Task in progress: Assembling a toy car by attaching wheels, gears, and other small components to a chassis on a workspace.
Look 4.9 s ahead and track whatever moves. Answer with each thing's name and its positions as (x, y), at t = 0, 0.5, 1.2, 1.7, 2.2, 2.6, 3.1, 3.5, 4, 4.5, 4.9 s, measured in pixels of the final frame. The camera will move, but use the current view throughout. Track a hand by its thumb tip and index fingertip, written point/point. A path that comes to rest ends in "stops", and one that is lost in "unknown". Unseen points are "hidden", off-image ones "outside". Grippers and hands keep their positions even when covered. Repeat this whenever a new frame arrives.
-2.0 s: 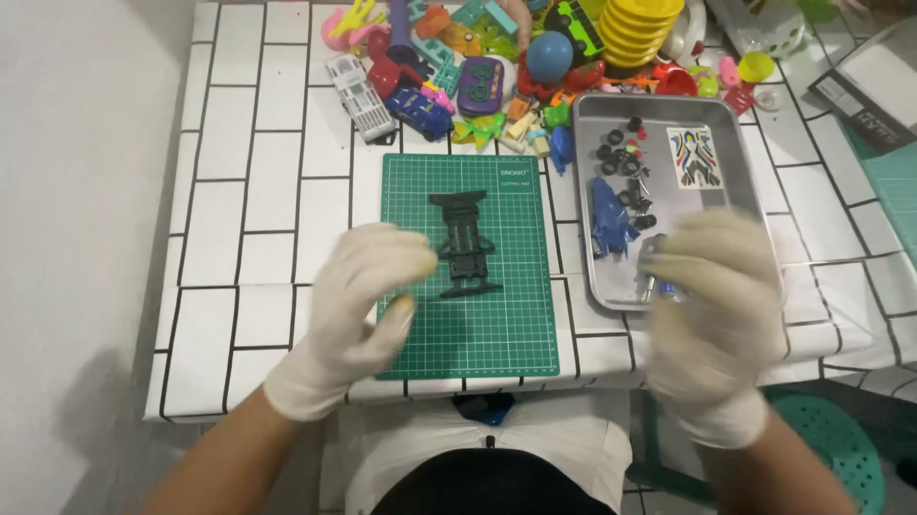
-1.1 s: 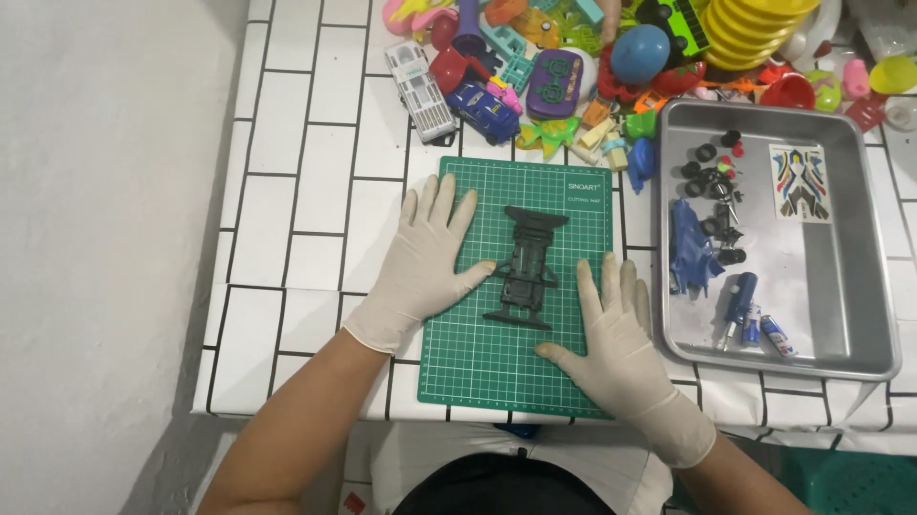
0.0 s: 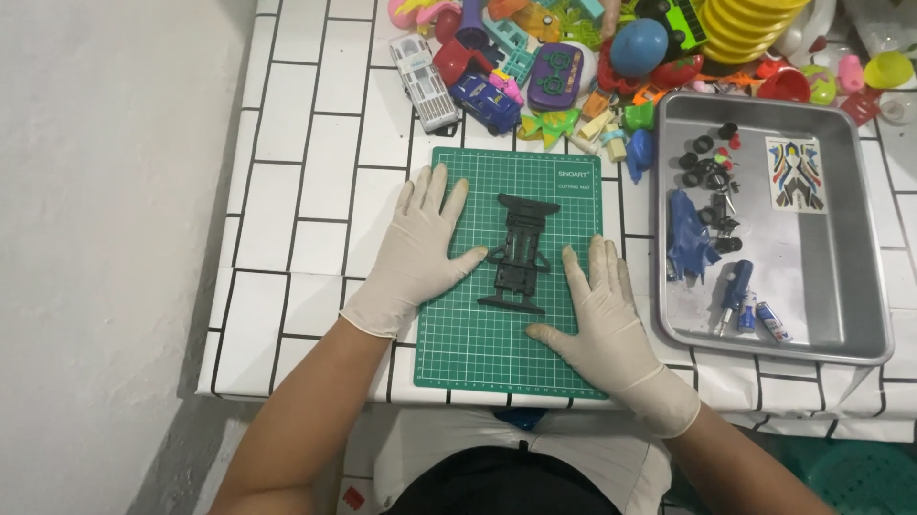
left hand: (488, 252)/(465, 182) (487, 252)/(463, 183) (506, 319)/(494, 247) (510, 317)/(501, 236) (492, 305)/(482, 174) (478, 257)/(467, 266) (427, 238)/(407, 266) (414, 221)/(422, 239) (421, 226)/(432, 239) (434, 230)/(446, 237) (514, 312)/(515, 241)
right hand: (527, 333)/(567, 252) (530, 332)/(567, 252) (530, 310)/(544, 244) (531, 304)/(544, 239) (547, 331)/(584, 224) (593, 308)/(584, 283) (803, 267)/(797, 283) (756, 242)/(745, 223) (725, 242)/(719, 238) (785, 218)/(771, 211) (600, 312)/(585, 298)

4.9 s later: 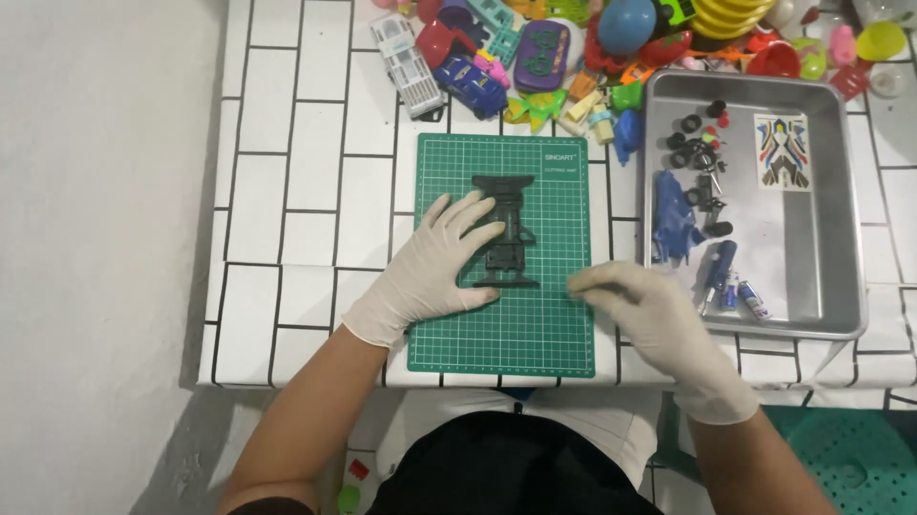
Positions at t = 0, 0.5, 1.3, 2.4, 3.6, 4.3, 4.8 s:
blue toy car body shell: (673, 217) (673, 217) (673, 217) (673, 217) (673, 217) (676, 211) (803, 195)
left hand: (503, 298)/(502, 228) (489, 292)/(501, 232) (488, 295)/(500, 239) (473, 241)/(473, 212) (489, 268)/(488, 230) (471, 226)/(464, 203) (466, 221)/(466, 205)
right hand: (584, 297)/(570, 284) (527, 304)/(519, 302) (523, 302)/(521, 299) (727, 259)/(708, 256) (548, 332)/(545, 316) (660, 262)/(661, 224) (832, 236)/(847, 191)

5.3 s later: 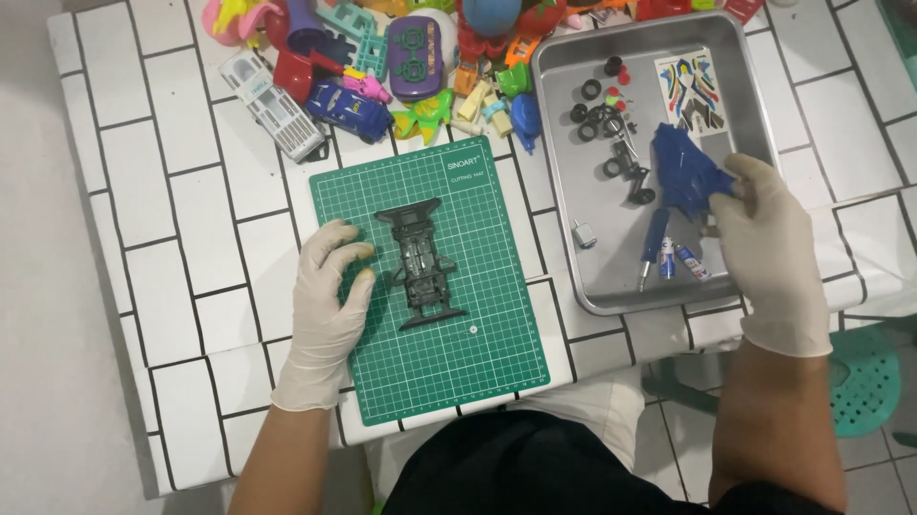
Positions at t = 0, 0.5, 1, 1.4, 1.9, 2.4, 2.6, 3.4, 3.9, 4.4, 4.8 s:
pair of small metal screws: hidden hidden hidden (605, 129) (508, 297) (459, 339) stops
small black wheel: (612, 124) (614, 117) (626, 123) (635, 128) (647, 134) stops
left hand: (369, 268)/(370, 251) (365, 270)/(368, 255) (367, 270)/(370, 257) (373, 271)/(372, 256) (430, 323)/(421, 262) (431, 323)/(424, 275) (430, 323)/(425, 271) (360, 275)/(367, 267) (363, 273)/(368, 261) (364, 269)/(368, 261) (356, 270)/(366, 268)
right hand: (725, 199)/(729, 160) (613, 130)/(610, 112) (645, 130)/(640, 132) (629, 138)/(623, 140) (522, 293)/(523, 287) (471, 334)/(486, 335) (474, 330)/(483, 327) (653, 97)/(642, 96) (639, 87)/(635, 81) (629, 96)/(622, 92) (631, 70)/(622, 77)

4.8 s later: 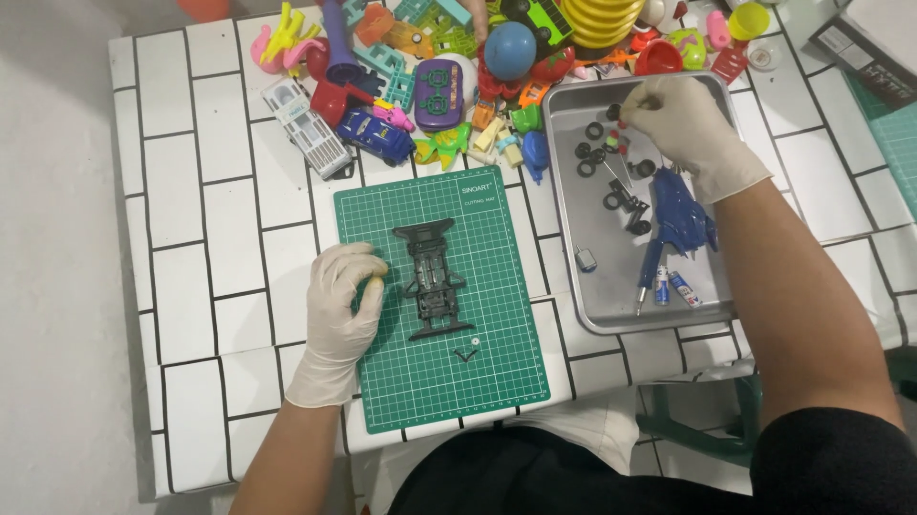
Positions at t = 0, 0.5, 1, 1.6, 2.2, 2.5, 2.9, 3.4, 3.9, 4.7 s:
right hand: (629, 113)/(621, 118) (631, 111)/(622, 118) (627, 119)/(616, 127) (632, 124)/(625, 132) (626, 141)/(618, 153) (625, 139)/(618, 150) (618, 143)/(614, 151) (628, 148)/(624, 159) (632, 146)/(633, 164) (637, 149)/(629, 157)

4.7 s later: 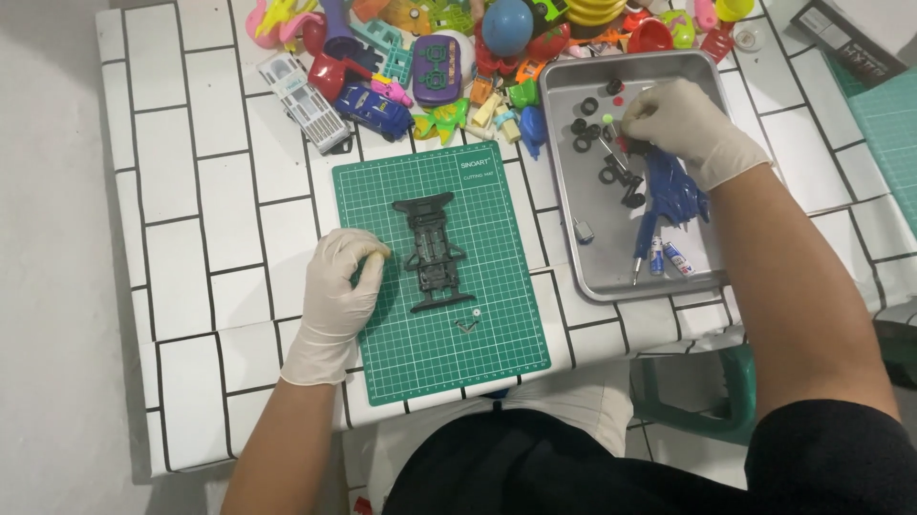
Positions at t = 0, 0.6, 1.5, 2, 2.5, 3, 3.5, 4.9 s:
left hand: (374, 250)/(385, 256) (369, 252)/(380, 258) (368, 251)/(380, 259) (370, 252)/(383, 260) (370, 252)/(381, 258) (369, 253)/(380, 260) (367, 255)/(377, 258) (371, 276)/(358, 235)
right hand: (633, 126)/(624, 133) (628, 122)/(620, 131) (671, 106)/(662, 112) (638, 126)/(631, 135) (628, 126)/(640, 143) (637, 131)/(634, 140) (639, 132)/(635, 137) (385, 270)/(386, 269)

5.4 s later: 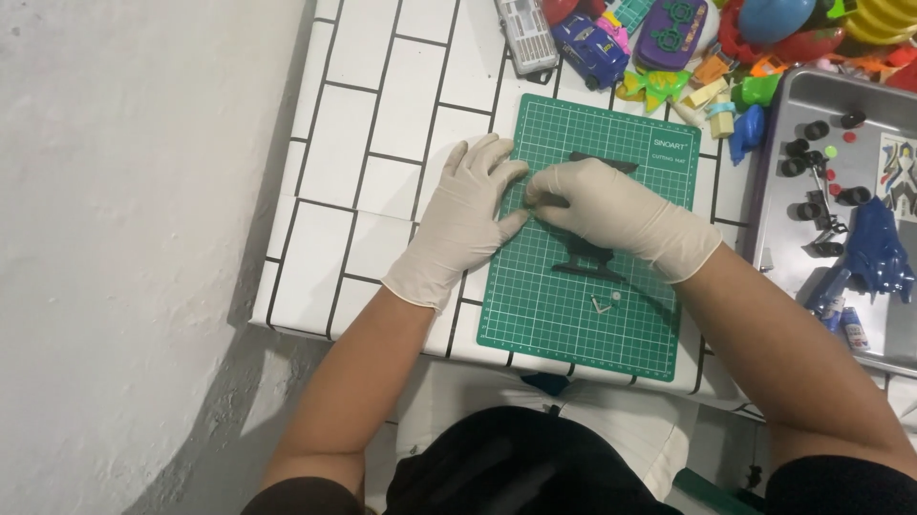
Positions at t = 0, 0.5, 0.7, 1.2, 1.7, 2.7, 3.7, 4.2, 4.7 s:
left hand: (529, 216)/(526, 171) (530, 228)/(532, 172) (534, 216)/(528, 167) (526, 210)/(521, 199) (524, 211)/(521, 202) (534, 208)/(531, 200) (527, 193)/(533, 157) (527, 193)/(534, 165) (515, 190)/(534, 174)
right hand: (539, 212)/(525, 205) (546, 216)/(528, 207) (540, 211)/(524, 198) (544, 218)/(528, 200) (548, 214)/(527, 197) (567, 206)/(543, 196) (821, 166)/(812, 165) (841, 164)/(822, 155) (842, 165)/(827, 173)

